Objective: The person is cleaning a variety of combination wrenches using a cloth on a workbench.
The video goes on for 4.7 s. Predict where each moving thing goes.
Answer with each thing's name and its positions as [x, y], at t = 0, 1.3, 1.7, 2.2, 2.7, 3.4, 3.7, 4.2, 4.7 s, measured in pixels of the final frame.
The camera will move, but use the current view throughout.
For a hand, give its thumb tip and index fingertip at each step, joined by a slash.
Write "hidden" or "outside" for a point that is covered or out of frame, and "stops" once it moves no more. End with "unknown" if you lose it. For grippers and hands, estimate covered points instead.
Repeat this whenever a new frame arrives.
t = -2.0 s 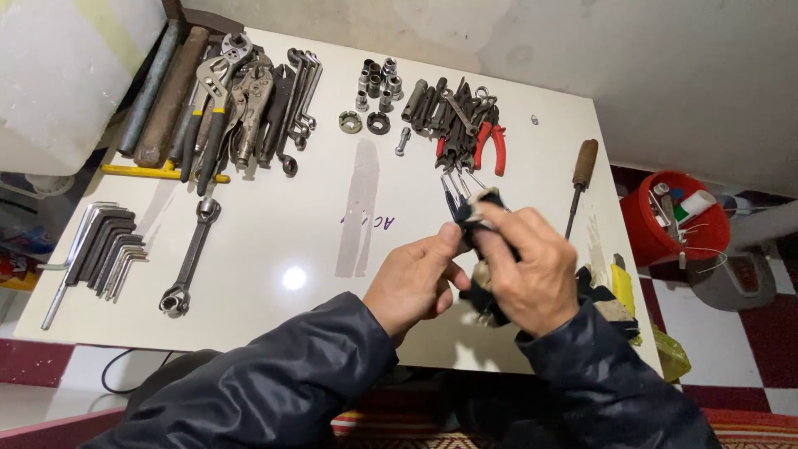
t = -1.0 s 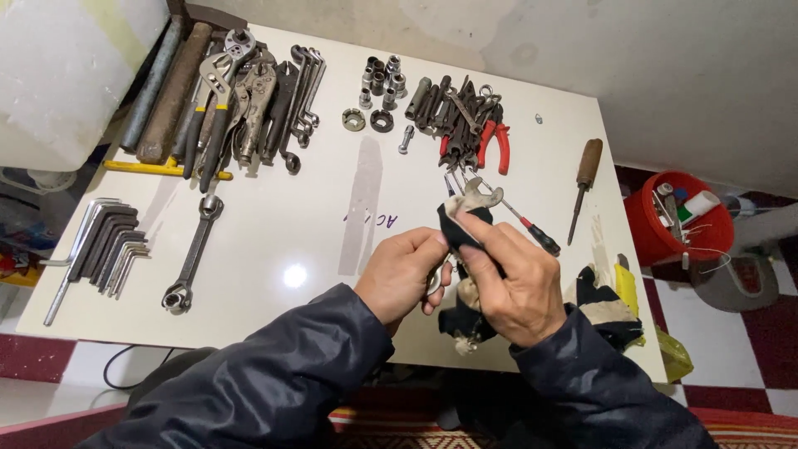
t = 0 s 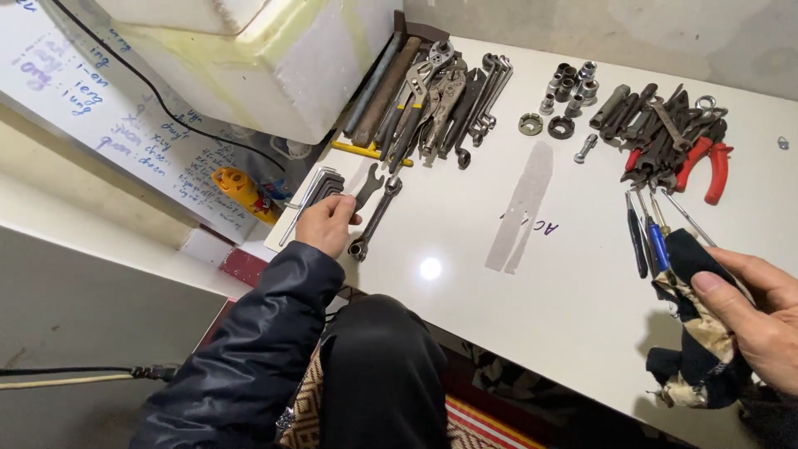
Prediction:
black and beige cloth: [698, 327] [687, 329] [719, 325] outside outside outside outside stops
slim steel open-end wrench: [668, 123] [668, 123] [668, 123] [668, 123] [668, 123] [672, 124] [666, 120] [657, 126] [647, 122]
left hand: [348, 197]/[358, 213] [361, 217]/[351, 221] [357, 224]/[340, 227] [580, 188]/[558, 181] [679, 153]/[647, 161] [699, 147]/[648, 145] [672, 146]/[650, 154] [678, 142]/[643, 142] [650, 142]/[631, 160]
right hand: [697, 276]/[691, 250] [687, 282]/[686, 255] [734, 277]/[738, 252] outside outside outside outside outside outside

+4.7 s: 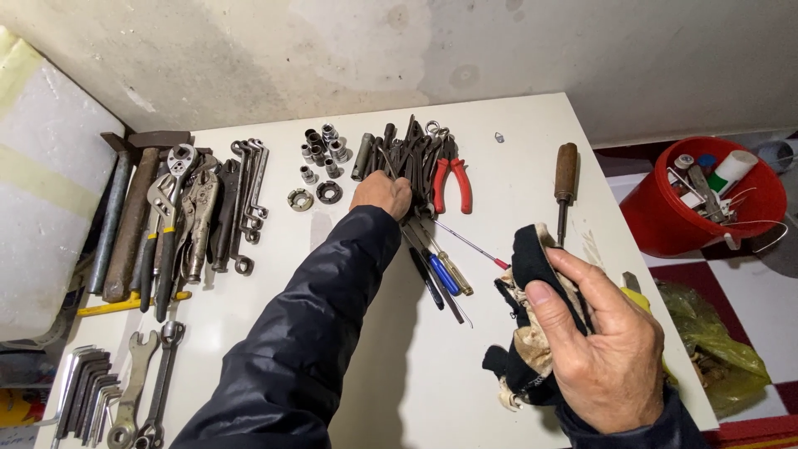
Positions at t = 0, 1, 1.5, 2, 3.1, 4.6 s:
black and beige cloth: [530, 319] [436, 400] [393, 441] outside [410, 360] [396, 350]
slim steel open-end wrench: [389, 167] [419, 298] [369, 349] [414, 344] [369, 363] [371, 347]
left hand: [398, 183]/[393, 204] [390, 355]/[399, 361] [357, 396]/[367, 395] [394, 397]/[397, 414] [374, 387]/[380, 387] [361, 375]/[367, 385]
right hand: [537, 288]/[550, 254] [415, 337]/[392, 316] [370, 357]/[365, 383] [393, 369]/[380, 372] [394, 333]/[399, 297] [385, 320]/[389, 280]

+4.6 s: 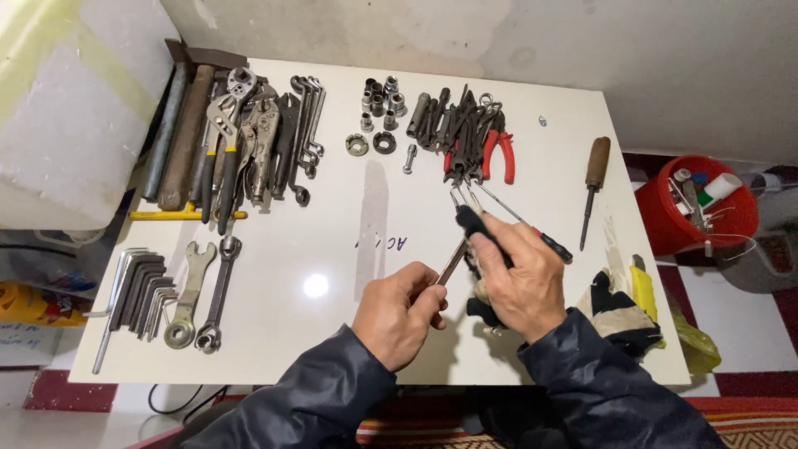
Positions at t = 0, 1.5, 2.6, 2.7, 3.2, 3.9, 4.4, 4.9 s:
black and beige cloth: [479, 268] [487, 251] [496, 237] [485, 250] [460, 253] [483, 220] [462, 256] [470, 257]
slim steel open-end wrench: [451, 266] [457, 255] [461, 230] [464, 230] [459, 236] [460, 252] [438, 234] [455, 255]
left hand: [440, 288]/[441, 298] [443, 276]/[456, 262] [444, 270]/[451, 249] [449, 271]/[457, 247] [448, 272]/[466, 266] [449, 273]/[460, 260] [431, 269]/[438, 262] [445, 278]/[454, 274]
right hand: [476, 241]/[476, 211] [471, 230]/[476, 214] [548, 197]/[514, 188] [516, 215]/[473, 207] [453, 267]/[452, 249] [485, 222]/[492, 198] [482, 251]/[474, 232] [469, 229]/[476, 216]

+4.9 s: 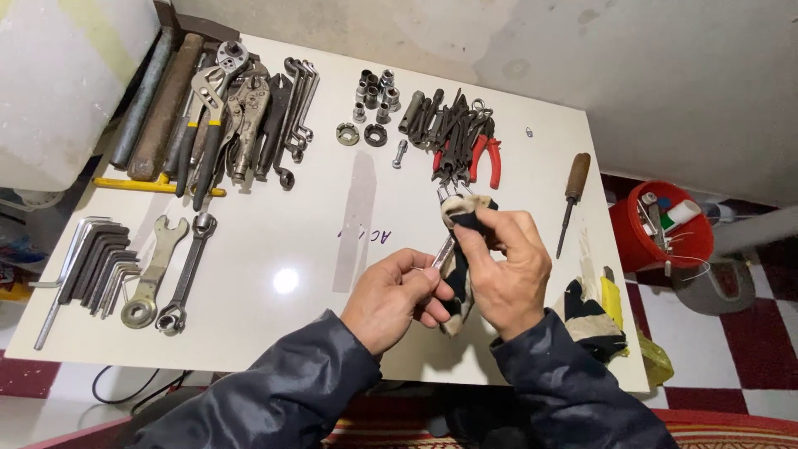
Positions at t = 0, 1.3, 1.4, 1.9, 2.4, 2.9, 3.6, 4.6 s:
black and beige cloth: [461, 253] [501, 246] [496, 250] [480, 295] [474, 285] [453, 299] [458, 294] [452, 290]
slim steel open-end wrench: [444, 252] [453, 247] [451, 245] [427, 260] [436, 256] [415, 221] [376, 188] [393, 162]
left hand: [433, 273]/[441, 271] [436, 278]/[445, 275] [432, 274]/[441, 271] [400, 257]/[410, 259] [411, 263]/[418, 261] [436, 243]/[436, 235] [387, 204]/[398, 216] [383, 183]/[384, 167]
right hand: [462, 226]/[470, 213] [524, 205]/[521, 195] [507, 212]/[505, 201] [465, 266]/[451, 242] [464, 244]/[467, 219] [434, 249]/[426, 242] [450, 246]/[446, 242] [485, 222]/[460, 246]

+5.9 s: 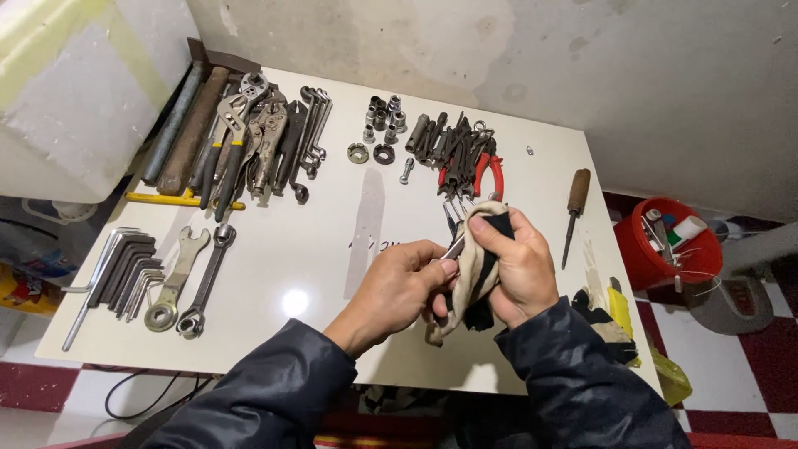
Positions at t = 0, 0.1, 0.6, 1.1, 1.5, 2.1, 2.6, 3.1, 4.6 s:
black and beige cloth: [474, 268] [488, 258] [478, 262] [493, 236] [497, 238] [518, 224] [538, 199] [493, 218] [481, 271]
slim steel open-end wrench: [454, 249] [459, 250] [468, 217] [482, 207] [483, 210] [484, 224] [478, 201] [472, 209] [474, 226]
left hand: [451, 268]/[459, 271] [455, 267]/[463, 270] [460, 238]/[469, 238] [473, 231]/[486, 235] [473, 232]/[486, 241] [475, 238]/[482, 243] [451, 214]/[458, 224] [443, 215]/[448, 225] [450, 220]/[450, 227]
right hand: [473, 216]/[480, 210] [490, 207]/[497, 206] [471, 202]/[464, 202] [483, 190]/[492, 193] [484, 199]/[493, 193] [531, 178]/[523, 180] [600, 162]/[567, 157] [579, 184]/[509, 171] [511, 204]/[505, 221]

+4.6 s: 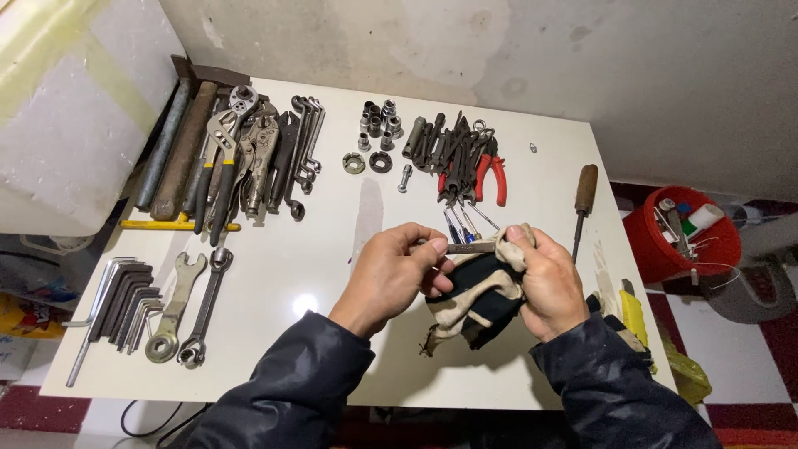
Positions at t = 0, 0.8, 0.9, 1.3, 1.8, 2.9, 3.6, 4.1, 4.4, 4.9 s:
black and beige cloth: [480, 294] [492, 247] [498, 246] [499, 252] [497, 250] [536, 244] [496, 276] [477, 297] [489, 247] [537, 240]
slim steel open-end wrench: [471, 248] [494, 244] [496, 246] [521, 223] [509, 237] [495, 238] [477, 245] [420, 222] [467, 235] [490, 260]
left hand: [445, 243]/[447, 249] [473, 257]/[484, 273] [477, 261]/[489, 277] [462, 233]/[479, 266] [485, 267]/[492, 273] [468, 265]/[467, 261] [452, 246]/[450, 241] [444, 233]/[453, 239] [473, 262]/[482, 281] [483, 284]/[487, 310]
right hand: [510, 222]/[504, 241] [517, 209]/[527, 184] [524, 210]/[533, 187] [516, 216]/[517, 186] [518, 221]/[525, 190] [574, 202]/[562, 186] [515, 224]/[521, 214] [484, 244]/[485, 238] [509, 231]/[503, 197] [574, 198]/[574, 185]

